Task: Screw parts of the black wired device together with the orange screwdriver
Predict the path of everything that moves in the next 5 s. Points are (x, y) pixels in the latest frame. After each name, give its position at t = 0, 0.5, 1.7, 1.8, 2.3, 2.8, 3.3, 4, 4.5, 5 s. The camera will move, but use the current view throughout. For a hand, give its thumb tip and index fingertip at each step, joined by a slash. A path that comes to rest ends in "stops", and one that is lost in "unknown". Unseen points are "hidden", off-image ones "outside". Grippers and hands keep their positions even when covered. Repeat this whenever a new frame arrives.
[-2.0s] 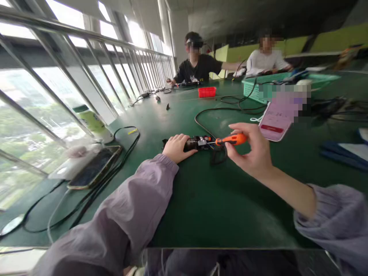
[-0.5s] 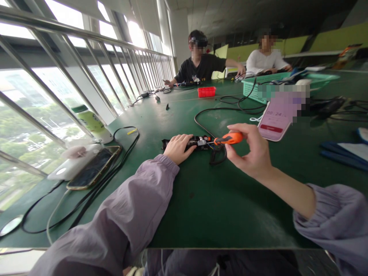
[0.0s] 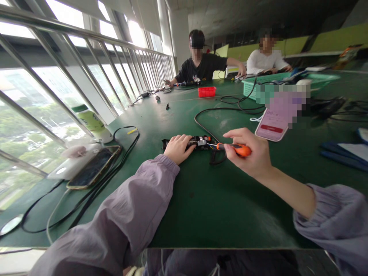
right hand: (225, 146)/(225, 139) (224, 146)/(225, 141) (224, 146)/(225, 141) (224, 146)/(226, 138) (225, 146)/(225, 140) (224, 147)/(225, 142) (223, 148)/(224, 144) (222, 150)/(222, 151) stops

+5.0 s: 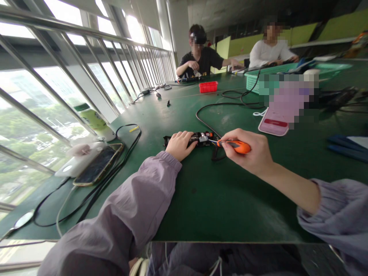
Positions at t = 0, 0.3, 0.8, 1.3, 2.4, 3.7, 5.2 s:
orange screwdriver: (233, 146) (233, 143) (233, 142) (229, 137) (232, 144) (231, 145) (231, 150)
right hand: (223, 145)/(223, 144) (225, 143)/(226, 133) (225, 143)/(226, 132) (226, 142)/(226, 130) (223, 144)/(225, 134) (222, 146)/(222, 143) (220, 151)/(222, 152)

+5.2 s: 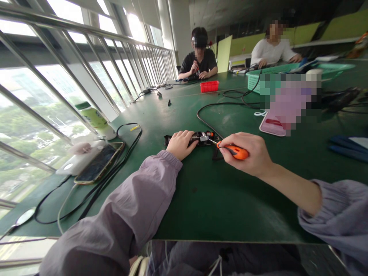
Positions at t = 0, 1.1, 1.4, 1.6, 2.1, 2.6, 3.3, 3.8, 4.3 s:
orange screwdriver: (232, 150) (233, 139) (235, 143) (231, 137) (236, 145) (233, 142) (233, 145) (233, 143) (233, 148)
left hand: (198, 141)/(195, 135) (198, 142)/(195, 135) (198, 142)/(196, 135) (196, 141)/(195, 134) (193, 148)/(192, 138) (197, 149)/(192, 143) (189, 148)/(191, 136) stops
right hand: (221, 150)/(224, 151) (225, 142)/(227, 130) (225, 143)/(225, 133) (228, 142)/(228, 128) (225, 145)/(226, 135) (228, 145)/(227, 133) (224, 146)/(227, 138) (228, 149)/(228, 133) (227, 152)/(225, 137)

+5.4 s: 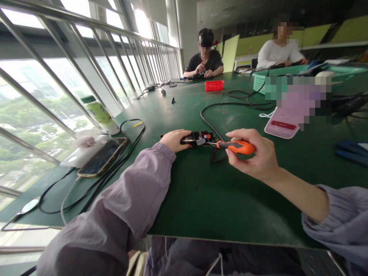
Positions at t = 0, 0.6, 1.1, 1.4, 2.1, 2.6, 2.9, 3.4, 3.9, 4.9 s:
right hand: (228, 150)/(229, 139) (226, 152)/(225, 145) (225, 152)/(225, 151) (225, 154)/(224, 153) (225, 154)/(222, 145) (228, 149)/(230, 133) (226, 149)/(227, 139) (227, 149)/(230, 133) stops

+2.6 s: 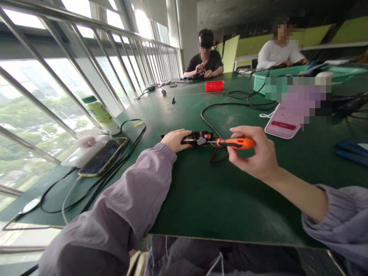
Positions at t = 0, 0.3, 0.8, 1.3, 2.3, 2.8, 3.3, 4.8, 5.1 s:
orange screwdriver: (235, 143) (237, 149) (235, 144) (235, 143) (235, 142) (239, 150) (237, 146) (218, 160) (218, 159)
black wired device: (190, 139) (190, 139) (190, 139) (190, 139) (190, 138) (190, 139) (190, 139) (134, 128) (132, 128)
left hand: (192, 146)/(193, 135) (192, 146)/(193, 134) (192, 146)/(193, 135) (193, 146)/(194, 134) (192, 145)/(194, 135) (192, 145)/(194, 134) (193, 146)/(194, 134) (139, 135)/(129, 124) (135, 132)/(129, 121)
right hand: (229, 149)/(231, 133) (227, 149)/(228, 139) (228, 149)/(231, 133) (230, 149)/(230, 135) (229, 149)/(231, 135) (228, 149)/(229, 140) (229, 149)/(231, 135) (216, 169)/(207, 161) (216, 168)/(209, 162)

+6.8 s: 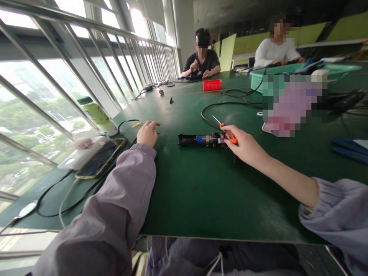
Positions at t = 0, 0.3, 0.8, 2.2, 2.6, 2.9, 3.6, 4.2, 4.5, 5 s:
left hand: (154, 128)/(161, 125) (155, 132)/(160, 129) (158, 134)/(161, 137) (211, 144)/(214, 143) (209, 137)/(212, 137) (213, 137)/(216, 137) (208, 144)/(211, 141) (213, 152)/(216, 152) (219, 140)/(220, 139) (220, 140)/(221, 139)
right hand: (226, 141)/(221, 131) (225, 143)/(221, 131) (225, 145)/(221, 132) (225, 144)/(220, 131) (220, 145)/(218, 130) (219, 145)/(216, 131) (221, 146)/(215, 131) (222, 145)/(216, 131) (224, 136)/(219, 127) (223, 136)/(219, 127)

